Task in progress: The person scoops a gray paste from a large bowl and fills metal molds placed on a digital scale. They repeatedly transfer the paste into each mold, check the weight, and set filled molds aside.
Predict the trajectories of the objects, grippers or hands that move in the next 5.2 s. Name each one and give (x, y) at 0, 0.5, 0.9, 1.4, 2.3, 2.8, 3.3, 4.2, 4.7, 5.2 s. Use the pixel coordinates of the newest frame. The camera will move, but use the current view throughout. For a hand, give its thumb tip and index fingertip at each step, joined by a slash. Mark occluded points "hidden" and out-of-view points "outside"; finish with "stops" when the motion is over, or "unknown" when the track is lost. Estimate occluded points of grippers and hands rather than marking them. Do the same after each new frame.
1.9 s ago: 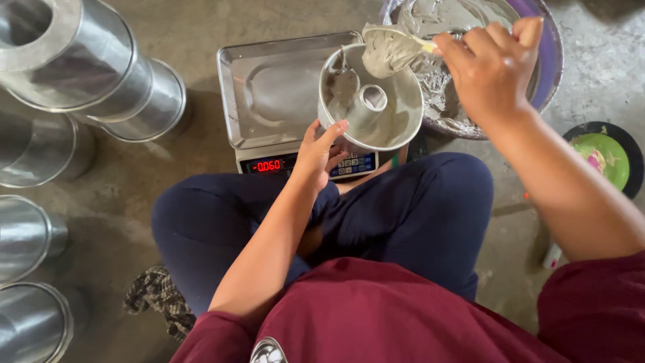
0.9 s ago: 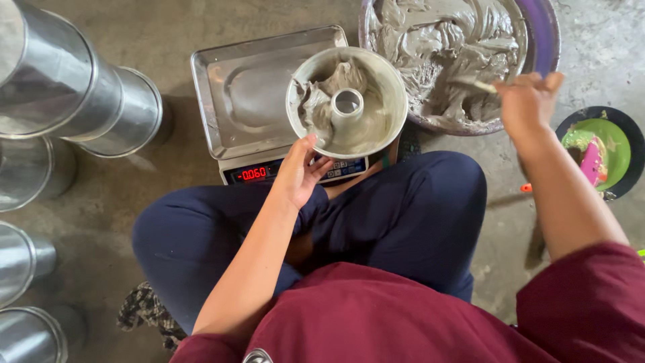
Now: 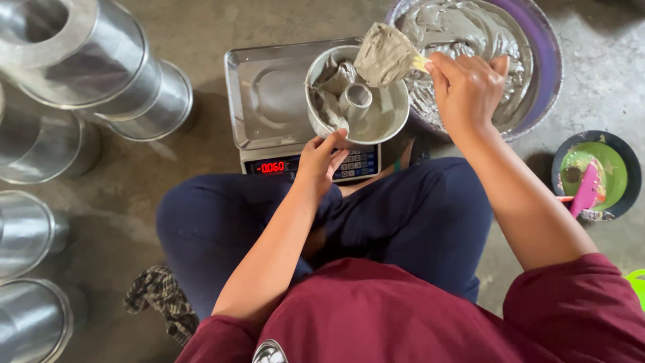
metal tube cake mold: (357, 97) (315, 91) (319, 80) (319, 80) (319, 80) (319, 80) (321, 87) (314, 84) (311, 89) (304, 92)
paste-coated white spatula: (397, 56) (351, 47) (511, 81) (498, 105) (327, 100) (418, 59) (301, 88) (295, 56) (306, 56) (311, 58)
left hand: (339, 133)/(340, 130) (306, 122)/(306, 124) (338, 160)/(332, 154) (346, 166)/(342, 159) (300, 134)/(287, 120) (295, 136)/(290, 127) (304, 121)/(290, 108) (279, 104)/(276, 102) (284, 121)/(270, 115) (283, 122)/(277, 121)
right hand: (431, 65)/(432, 64) (368, 75)/(357, 77) (517, 112)/(515, 95) (521, 142)/(515, 135) (355, 105)/(354, 102) (448, 74)/(448, 66) (309, 77)/(311, 71) (308, 47)/(303, 34) (323, 37)/(331, 30) (339, 48)/(342, 46)

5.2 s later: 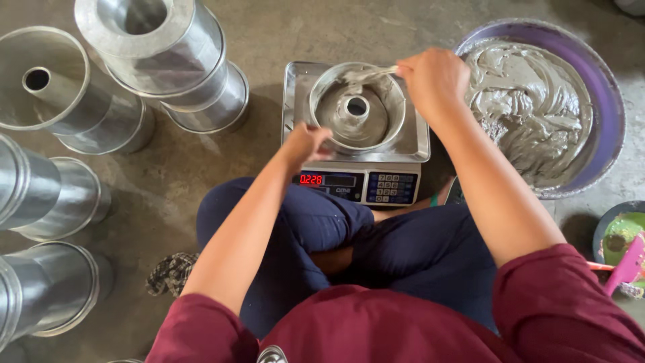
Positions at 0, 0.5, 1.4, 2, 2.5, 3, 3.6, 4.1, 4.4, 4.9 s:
metal tube cake mold: (357, 107) (354, 97) (359, 98) (359, 98) (359, 98) (359, 98) (359, 98) (363, 98) (364, 92) (302, 16)
paste-coated white spatula: (369, 75) (383, 91) (532, 162) (502, 109) (492, 103) (477, 83) (430, 77) (529, 136) (480, 124) (491, 131)
left hand: (328, 132)/(321, 129) (339, 129)/(340, 131) (380, 169)/(380, 168) (322, 117)/(309, 110) (323, 122)/(310, 118) (320, 120)/(316, 119) (307, 119)/(311, 119) (331, 120)/(323, 118) (333, 114)/(329, 112) (277, 13)/(280, 15)
right hand: (400, 69)/(403, 67) (411, 103)/(408, 97) (561, 184)/(561, 193) (537, 105)/(541, 110) (531, 113)/(519, 112) (486, 114)/(488, 106) (441, 109)/(434, 105) (566, 160)/(554, 155) (489, 113)/(505, 111) (494, 45)/(495, 34)

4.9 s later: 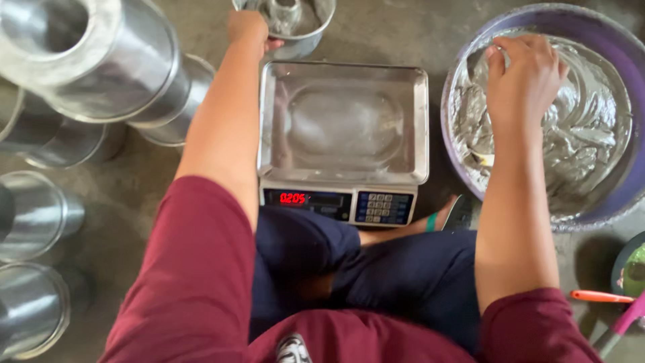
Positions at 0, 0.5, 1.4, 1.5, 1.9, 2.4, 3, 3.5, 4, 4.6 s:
metal tube cake mold: (86, 50) (86, 50) (86, 50) (86, 50) (86, 50) (86, 50) (86, 50) (86, 50) (86, 50) (100, 91)
stack of metal tube molds: (166, 101) (166, 101) (166, 101) (166, 101) (166, 101) (166, 101) (166, 101) (166, 101) (177, 108) (184, 131)
left hand: (259, 14)/(264, 16) (498, 9)/outside (207, 323)/(188, 299) outside/(203, 360) outside outside outside (166, 148)/(171, 148) (181, 133)/(186, 134) (187, 160)/(192, 157)
right hand: (495, 58)/(497, 46) (520, 42)/(521, 29) (365, 162)/(370, 129) (363, 164)/(367, 136) (363, 164)/(364, 141) (360, 162)/(359, 142) (342, 155)/(337, 138) (332, 137)/(329, 121) (324, 132)/(322, 114) (280, 119)/(277, 93)

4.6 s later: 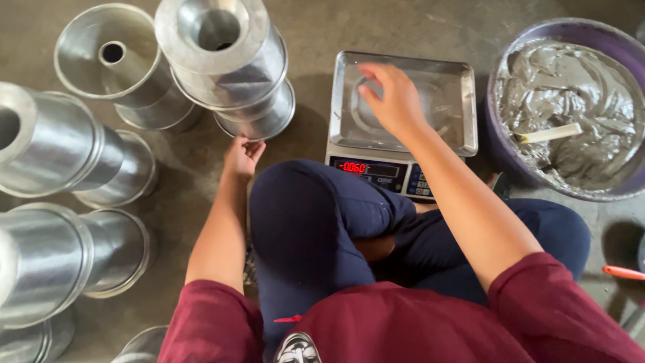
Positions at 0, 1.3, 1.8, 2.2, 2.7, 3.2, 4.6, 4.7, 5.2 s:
paste-coated white spatula: (547, 134) (547, 134) (539, 144) (556, 138) (561, 155) (551, 74) (586, 176) (595, 156) (543, 156)
metal tube cake mold: (222, 50) (493, 74) (520, 82) (523, 81) (520, 73) (499, 86) (527, 106) (533, 106) (521, 105)
left hand: (244, 139)/(248, 136) (403, 82)/(411, 84) (403, 99)/(409, 104) (399, 102)/(406, 108) (395, 95)/(402, 102) (408, 100)/(401, 103) (415, 121)/(420, 126) (415, 124)/(419, 127) (415, 133)/(412, 126)
right hand: (361, 89)/(362, 66) (496, 85)/(481, 74) (574, 158)/(572, 159) (592, 152)/(578, 148) (584, 161)/(588, 160) (552, 101)/(549, 97) (626, 204)/(614, 195) (627, 185)/(614, 180) (562, 170)/(561, 171)

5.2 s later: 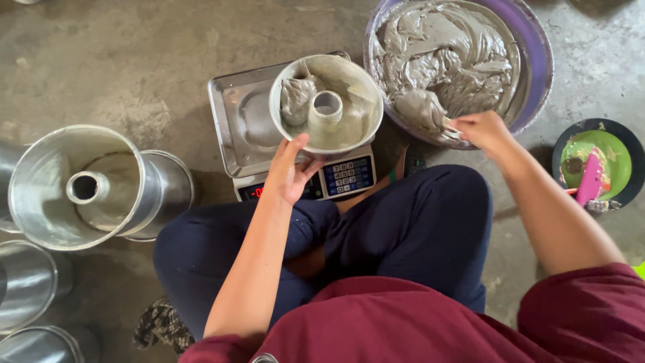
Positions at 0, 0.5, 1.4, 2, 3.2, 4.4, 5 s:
paste-coated white spatula: (433, 116) (381, 74) (471, 128) (447, 120) (316, 87) (468, 126) (410, 92)
metal tube cake mold: (326, 105) (357, 109) (341, 104) (332, 109) (299, 112) (292, 106) (292, 106)
left hand: (301, 139)/(302, 131) (332, 130)/(324, 131) (308, 133)/(318, 137) (315, 144)/(302, 136) (292, 145)/(272, 147) (242, 156)/(233, 149) (247, 157)/(239, 149)
right hand: (453, 124)/(455, 123) (431, 70)/(425, 71) (502, 140)/(492, 133) (465, 125)/(469, 122) (349, 88)/(343, 87) (495, 131)/(494, 135) (430, 104)/(431, 99)

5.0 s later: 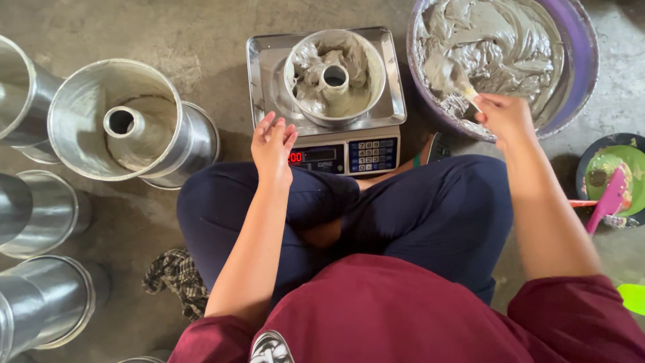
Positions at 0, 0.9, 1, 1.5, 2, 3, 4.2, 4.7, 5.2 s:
paste-coated white spatula: (459, 83) (460, 48) (547, 55) (508, 125) (326, 96) (331, 37) (305, 64) (334, 9) outside
metal tube cake mold: (335, 78) (335, 78) (335, 78) (335, 78) (335, 85) (329, 85) (315, 87) (289, 40) hidden
left hand: (281, 123)/(273, 115) (271, 120)/(264, 111) (270, 120)/(264, 111) (283, 119)/(275, 110) (311, 113)/(300, 101) (317, 129)/(308, 124) (280, 92)/(269, 88) (255, 64)/(252, 64) unknown
right hand: (475, 99)/(476, 95) (464, 73)/(461, 70) (531, 88)/(536, 69) (528, 135)/(520, 130) (344, 84)/(342, 88) (351, 12)/outside (329, 54)/(330, 50) (374, 25)/(372, 12) outside

